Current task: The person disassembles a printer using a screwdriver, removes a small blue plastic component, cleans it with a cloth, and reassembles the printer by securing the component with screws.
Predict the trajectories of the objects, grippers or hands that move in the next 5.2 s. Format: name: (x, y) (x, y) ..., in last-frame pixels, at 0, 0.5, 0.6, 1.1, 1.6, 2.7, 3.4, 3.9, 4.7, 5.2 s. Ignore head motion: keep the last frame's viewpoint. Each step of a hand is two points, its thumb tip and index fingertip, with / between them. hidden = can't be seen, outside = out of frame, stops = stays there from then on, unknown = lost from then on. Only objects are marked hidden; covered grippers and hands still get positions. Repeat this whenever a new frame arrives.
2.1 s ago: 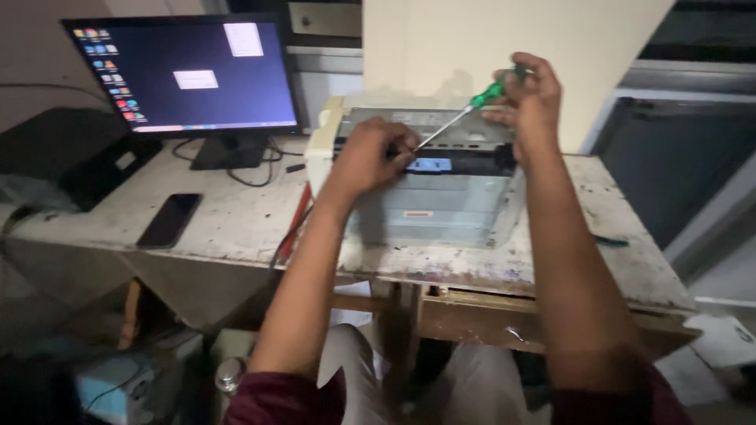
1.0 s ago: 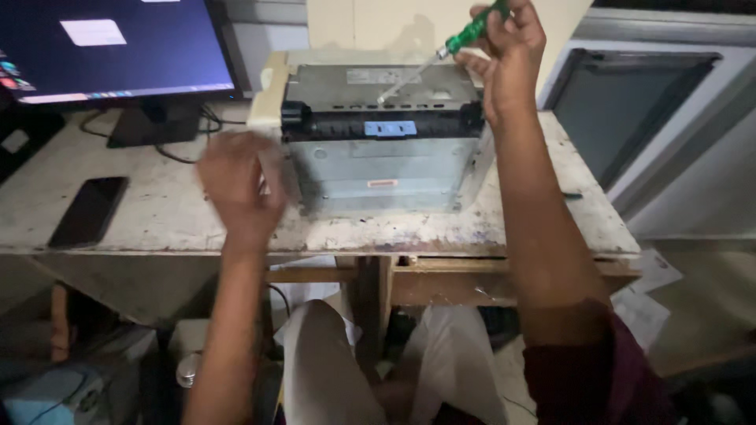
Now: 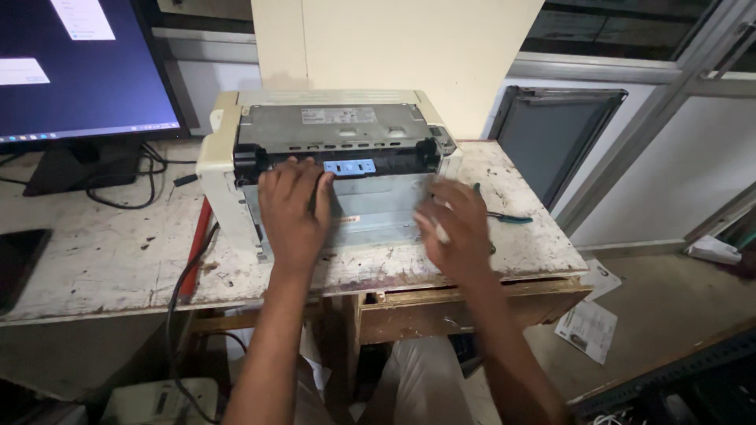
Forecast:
small blue plastic printer component: (350, 168) (347, 165) (347, 165) (350, 165) (347, 168) (349, 166) (346, 161) (349, 149) (362, 105) (359, 115)
left hand: (330, 175)/(321, 169) (328, 174)/(321, 166) (328, 174)/(320, 167) (329, 175)/(325, 159) (330, 173)/(323, 164) (331, 171)/(326, 160) (328, 161)/(323, 155) (325, 164)/(314, 140) (321, 181)/(313, 165) (333, 100)/(328, 98)
right hand: (419, 216)/(420, 207) (377, 169)/(376, 161) (378, 168)/(376, 161) (372, 170)/(376, 161) (371, 163)/(372, 158) (372, 163)/(371, 158) (372, 157)/(368, 150) (377, 144)/(377, 142) (384, 95)/(383, 103) (382, 106)/(377, 110)

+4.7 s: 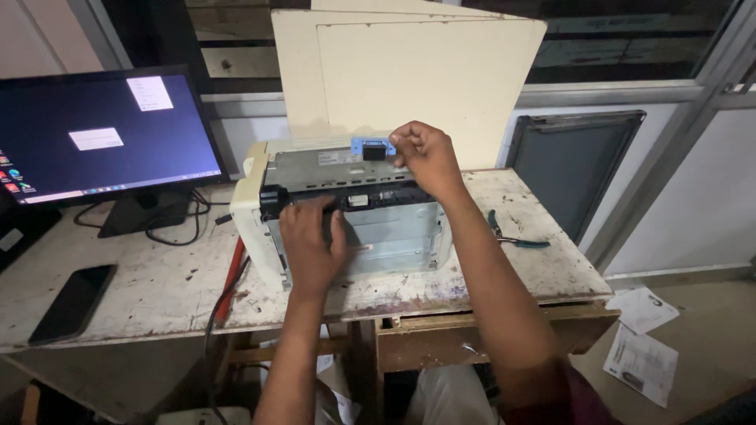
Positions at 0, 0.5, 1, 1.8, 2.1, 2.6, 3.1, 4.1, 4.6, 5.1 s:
small blue plastic printer component: (373, 148) (370, 156) (374, 164) (369, 168) (368, 167) (368, 165) (364, 168) (370, 165) (370, 166) (370, 160)
left hand: (337, 215)/(330, 200) (346, 145)/(342, 143) (357, 158)/(351, 166) (350, 157)/(339, 175) (351, 156)/(343, 172) (351, 156)/(343, 169) (347, 154)/(339, 170) (355, 154)/(347, 173) (354, 150)/(345, 167) (360, 151)/(356, 159)
right hand: (392, 138)/(392, 144) (391, 147)/(387, 151) (372, 171)/(376, 158) (367, 186)/(372, 156) (366, 185)/(373, 159) (365, 177)/(370, 159) (372, 160)/(372, 159) (376, 156)/(380, 160) (379, 151)/(378, 157) (375, 157)/(378, 155)

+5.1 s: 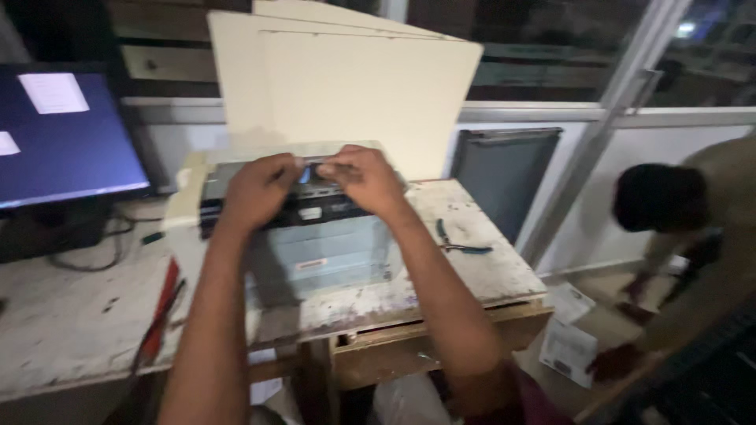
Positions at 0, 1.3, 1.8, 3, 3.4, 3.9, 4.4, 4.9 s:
small blue plastic printer component: (314, 172) (305, 150) (304, 156) (308, 156) (297, 160) (302, 156) (304, 158) (306, 160)
left hand: (304, 164)/(299, 172) (296, 167)/(286, 175) (286, 169)/(287, 176) (284, 159)/(286, 169) (274, 158)/(268, 173) (280, 153)/(280, 173) (281, 153)/(279, 176) (285, 157)/(280, 172)
right hand: (319, 169)/(322, 168) (308, 165)/(309, 145) (311, 169)/(306, 132) (298, 171)/(301, 148) (288, 172)/(295, 146) (308, 169)/(307, 143) (315, 165)/(310, 159) (302, 177)/(307, 139)

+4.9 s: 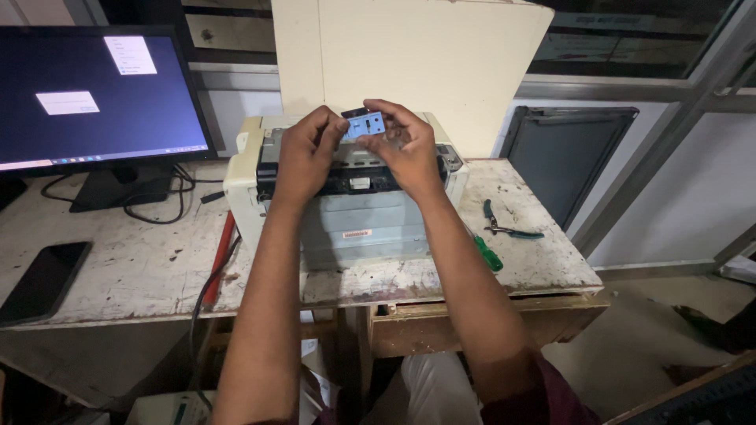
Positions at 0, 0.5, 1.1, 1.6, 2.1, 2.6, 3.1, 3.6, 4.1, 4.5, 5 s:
small blue plastic printer component: (364, 125) (366, 133) (367, 130) (366, 130) (367, 134) (370, 135) (369, 135) (367, 131) (365, 130) (362, 186) (359, 258)
left hand: (343, 120)/(337, 136) (343, 126)/(342, 132) (345, 126)/(339, 134) (348, 125)/(337, 137) (346, 126)/(338, 136) (350, 129)/(339, 139) (348, 129)/(340, 137) (346, 126)/(336, 137) (345, 123)/(332, 140) (336, 187)/(336, 202) (341, 252)/(342, 273)
right hand: (358, 142)/(366, 103) (351, 149)/(362, 120) (350, 150)/(360, 113) (348, 149)/(364, 111) (350, 151)/(364, 121) (348, 152)/(362, 122) (348, 153)/(362, 117) (347, 152)/(361, 124) (405, 183)/(416, 173) (443, 305)/(446, 301) (430, 299)/(437, 296)

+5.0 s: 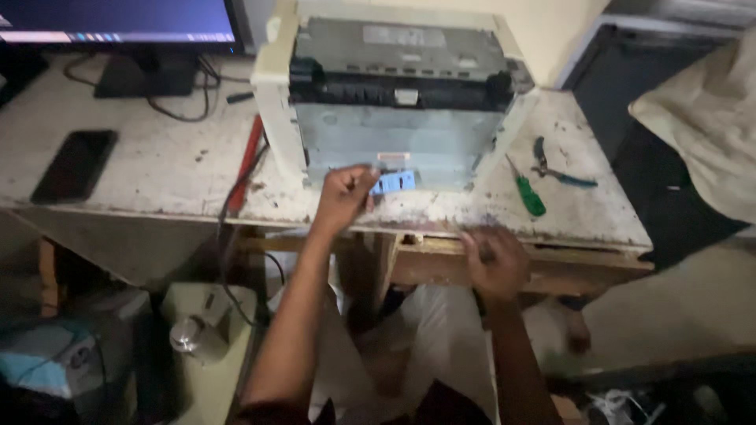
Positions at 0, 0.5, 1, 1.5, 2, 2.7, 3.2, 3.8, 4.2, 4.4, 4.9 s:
small blue plastic printer component: (393, 182) (398, 197) (406, 204) (406, 202) (401, 198) (401, 201) (405, 193) (405, 186) stops
left hand: (375, 173)/(373, 195) (382, 186)/(372, 198) (395, 193)/(377, 203) (392, 189)/(379, 203) (387, 185)/(369, 200) (389, 188)/(372, 203) (386, 183)/(381, 196) (396, 203)/(400, 171) (396, 202)/(397, 172) (398, 200)/(400, 175) (397, 195)/(399, 164)
right hand: (467, 234)/(475, 232) (401, 213)/(408, 182) (395, 216)/(401, 190) (393, 215)/(401, 190) (398, 210)/(404, 187) (396, 214)/(400, 186) (403, 206)/(404, 178) (414, 201)/(417, 168) (412, 201)/(415, 168) (413, 200)/(414, 173) (414, 196)/(419, 165)

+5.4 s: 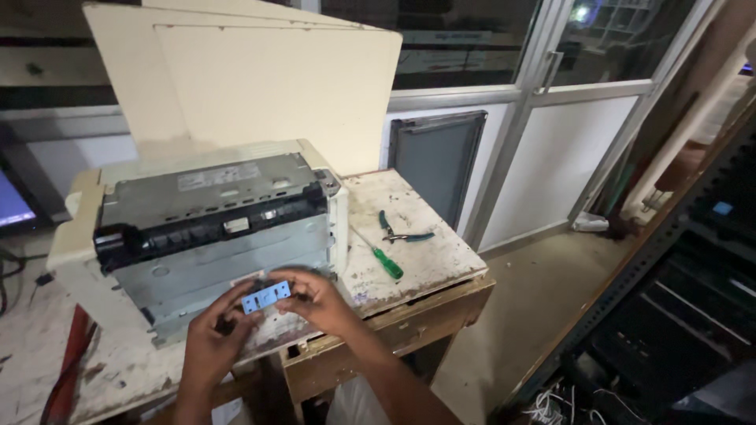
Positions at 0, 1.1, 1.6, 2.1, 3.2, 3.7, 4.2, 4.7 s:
small blue plastic printer component: (266, 296) (264, 293) (264, 299) (269, 298) (269, 301) (267, 304) (258, 308) (273, 316)
left hand: (257, 317)/(250, 283) (250, 314)/(244, 283) (254, 321)/(251, 292) (260, 319)/(253, 291) (260, 323)/(254, 294) (258, 323)/(255, 294) (249, 320)/(245, 294) (253, 325)/(256, 323)
right hand: (278, 304)/(271, 276) (280, 303)/(272, 279) (278, 308)/(271, 285) (287, 307)/(279, 282) (284, 307)/(276, 282) (280, 315)/(273, 288) (317, 289)/(313, 287) (361, 355)/(362, 333)

